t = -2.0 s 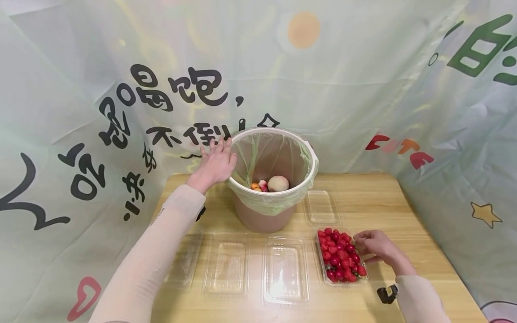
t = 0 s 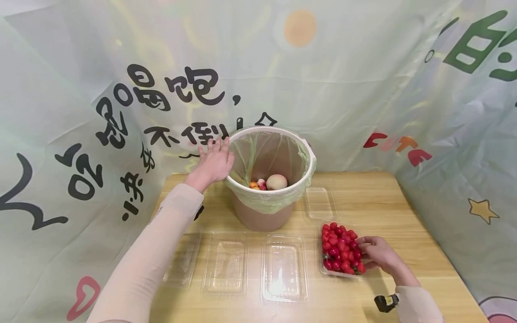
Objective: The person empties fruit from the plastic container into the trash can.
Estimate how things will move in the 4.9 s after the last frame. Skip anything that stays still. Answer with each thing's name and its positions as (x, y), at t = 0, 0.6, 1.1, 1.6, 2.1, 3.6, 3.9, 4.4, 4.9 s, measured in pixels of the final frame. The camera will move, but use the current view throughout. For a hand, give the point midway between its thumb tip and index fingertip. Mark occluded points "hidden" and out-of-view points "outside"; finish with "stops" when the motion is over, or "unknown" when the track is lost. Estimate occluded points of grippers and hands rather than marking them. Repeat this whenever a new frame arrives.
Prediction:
clear plastic fruit container: (342, 251) (345, 247) (349, 223) (350, 196) (350, 172) (295, 136) (287, 135) (281, 134) (278, 132)
pile of small red fruit: (342, 249) (345, 245) (349, 221) (350, 194) (350, 171) (295, 137) (287, 136) (281, 134) (278, 133)
right hand: (364, 246) (368, 243) (374, 217) (375, 190) (379, 165) (320, 133) (312, 130) (308, 127) (305, 123)

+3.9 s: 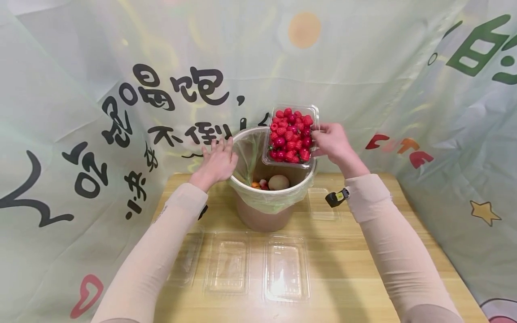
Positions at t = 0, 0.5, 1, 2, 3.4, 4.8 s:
clear plastic fruit container: (291, 135) (285, 134) (282, 132) (288, 126) (286, 124) (287, 122)
pile of small red fruit: (291, 136) (285, 135) (282, 133) (284, 133) (284, 133) (281, 142)
right hand: (316, 131) (312, 128) (309, 124) (312, 119) (310, 116) (311, 114)

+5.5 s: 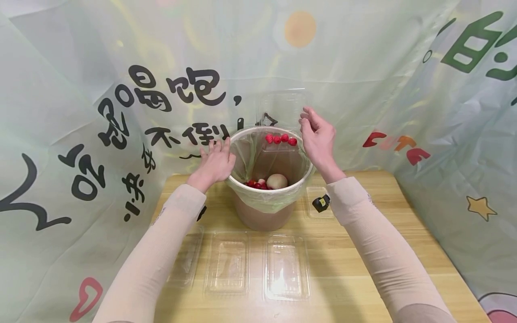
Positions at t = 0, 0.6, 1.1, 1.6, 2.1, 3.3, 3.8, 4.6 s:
clear plastic fruit container: (284, 120) (283, 119) (282, 119) (283, 118) (285, 117) (287, 115) (291, 114) (313, 111)
right hand: (308, 112) (307, 111) (307, 109) (307, 109) (311, 108) (312, 107) (316, 107) (338, 108)

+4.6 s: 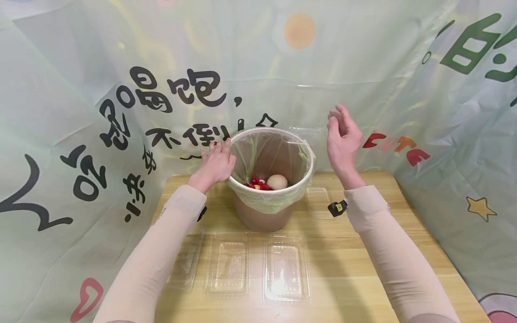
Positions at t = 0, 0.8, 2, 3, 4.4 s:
clear plastic fruit container: (313, 112) (340, 124) (359, 159) (348, 196) (332, 235)
right hand: (338, 109) (371, 124) (383, 162) (368, 200) (355, 236)

